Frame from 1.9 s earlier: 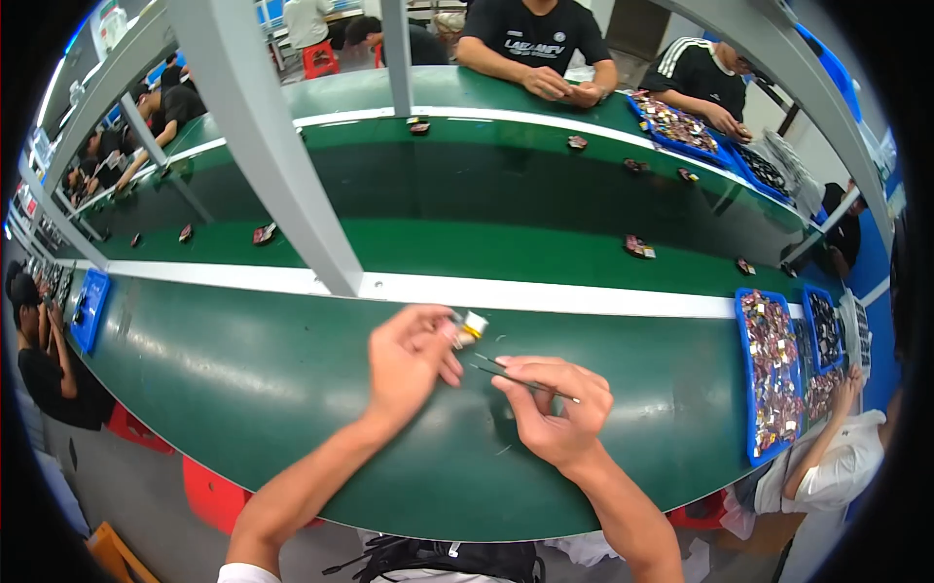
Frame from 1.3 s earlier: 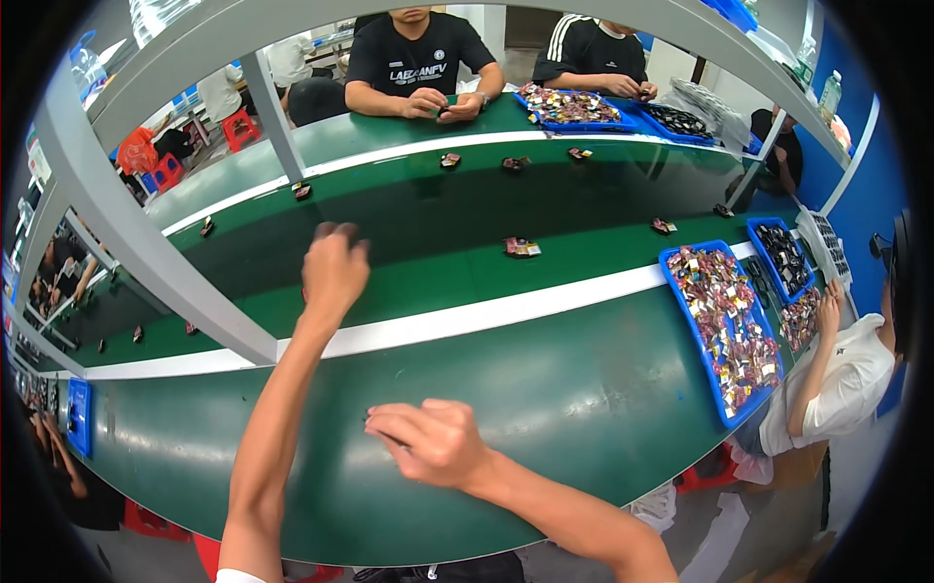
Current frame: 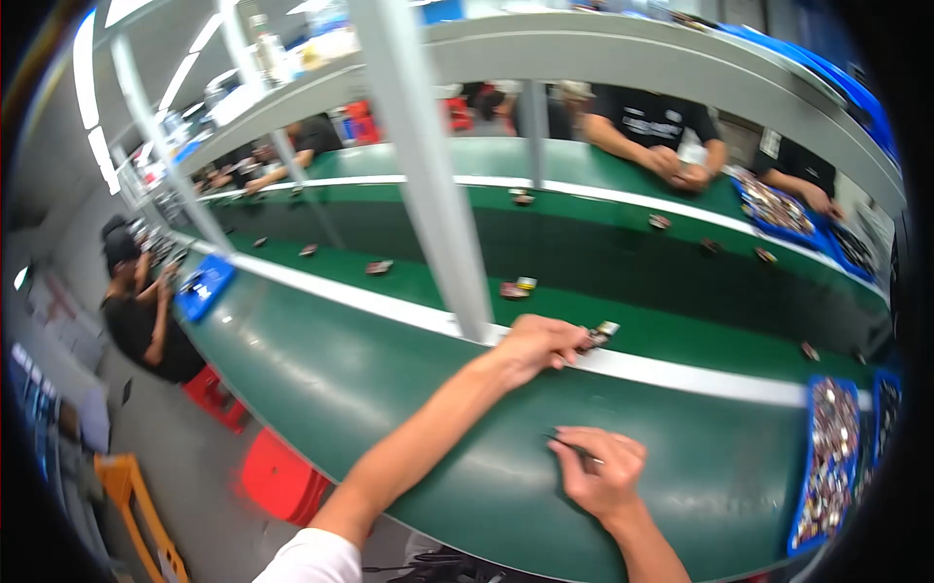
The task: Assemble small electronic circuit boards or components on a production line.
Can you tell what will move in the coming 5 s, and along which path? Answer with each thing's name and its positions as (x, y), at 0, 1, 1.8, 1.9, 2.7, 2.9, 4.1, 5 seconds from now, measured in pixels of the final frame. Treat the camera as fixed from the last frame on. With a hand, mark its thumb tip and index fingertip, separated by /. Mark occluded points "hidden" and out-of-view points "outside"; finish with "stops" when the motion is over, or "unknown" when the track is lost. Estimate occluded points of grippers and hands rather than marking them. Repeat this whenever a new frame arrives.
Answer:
black tweezers: (578, 452) (614, 424) (621, 422) (621, 422) (626, 419) (628, 417) (627, 434) (626, 433)
small black circuit module with battery: (595, 338) (562, 410) (565, 417) (566, 418) (569, 421) (571, 423) stops
left hand: (581, 332)/(585, 338) (552, 405)/(557, 403) (555, 409)/(563, 401) (557, 411)/(564, 402) (557, 413)/(565, 403) (561, 409)/(568, 406) (564, 406)/(582, 400) (563, 410)/(579, 406)
right hand: (560, 441)/(565, 440) (593, 428)/(606, 422) (596, 426)/(608, 420) (597, 425)/(608, 419) (599, 425)/(609, 418) (602, 423)/(614, 413) (598, 432)/(609, 431) (595, 434)/(610, 426)

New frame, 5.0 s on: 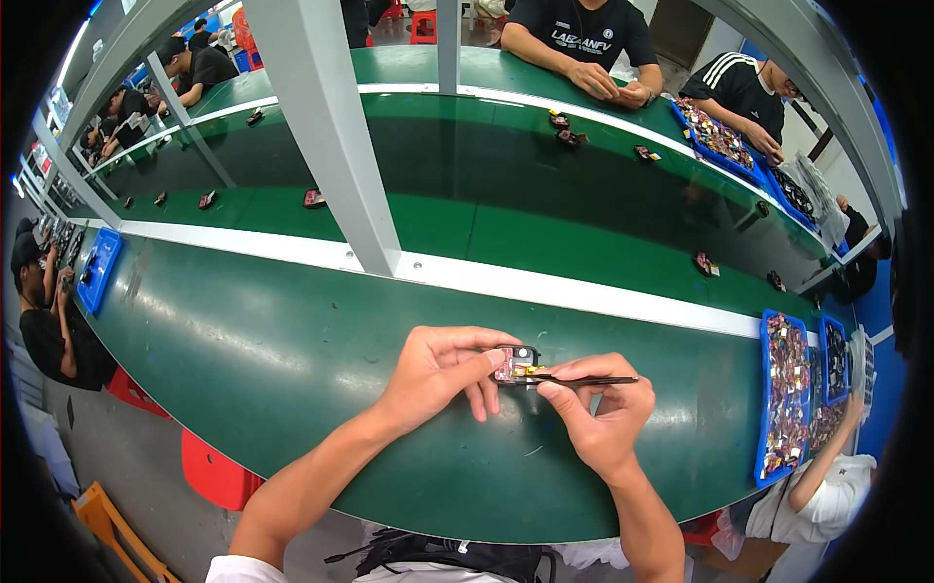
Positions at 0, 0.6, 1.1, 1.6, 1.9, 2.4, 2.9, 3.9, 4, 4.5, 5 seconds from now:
black tweezers: (581, 380) (580, 390) (572, 405) (555, 411) (551, 404) (573, 357) (568, 364) (578, 365) (578, 363) stops
small black circuit module with battery: (515, 364) (517, 369) (518, 364) (507, 365) (497, 345) (469, 217) stops
left hand: (501, 356)/(518, 348) (503, 357)/(520, 349) (513, 366)/(528, 351) (509, 366)/(514, 350) (502, 346)/(505, 331) (465, 218)/(453, 200) (524, 371)/(529, 357) (529, 361)/(533, 353) stops
right hand: (543, 382)/(560, 374) (541, 388)/(554, 384) (540, 393)/(547, 399) (534, 397)/(533, 400) (533, 386)/(536, 393) (549, 354)/(564, 344) (549, 367)/(559, 357) (559, 364)/(571, 358) (561, 363)/(574, 357) (561, 363)/(573, 357) (569, 358)/(578, 352)

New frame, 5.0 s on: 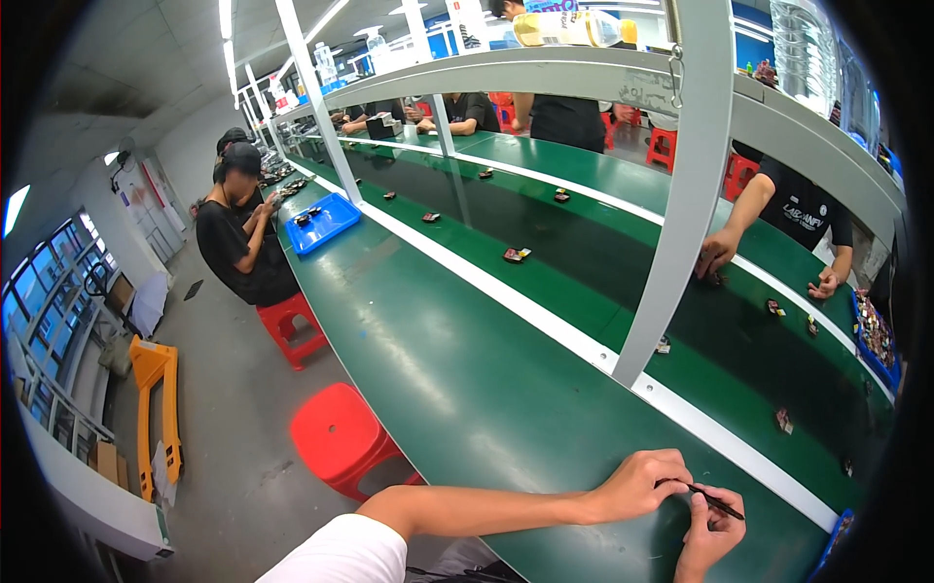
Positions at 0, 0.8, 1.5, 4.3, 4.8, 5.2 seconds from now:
black tweezers: (712, 500) (714, 499) (747, 488) (728, 497) (727, 500) (730, 510)
right hand: (702, 494)/(710, 492) (700, 495)/(708, 487) (734, 485)/(741, 478) (713, 501)/(726, 497) stops

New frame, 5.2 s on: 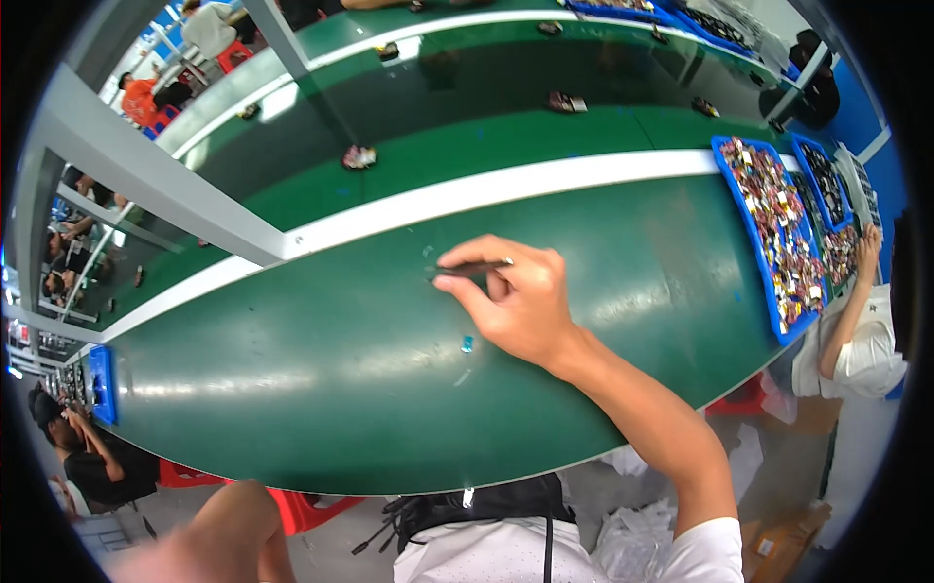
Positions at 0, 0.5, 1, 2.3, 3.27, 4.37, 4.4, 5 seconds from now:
black tweezers: (471, 268) (471, 277) (484, 262) (496, 290) (508, 298) (504, 303) (505, 303) (504, 316)
small black circuit module with battery: (359, 156) (357, 168) (366, 178) (437, 308) (448, 309) stops
right hand: (446, 277)/(449, 263) (453, 287)/(458, 273) (463, 273)/(466, 256) (467, 309)/(474, 294) (471, 314)/(482, 304) (470, 316)/(481, 305) (471, 317)/(482, 305) (472, 325)/(478, 317)

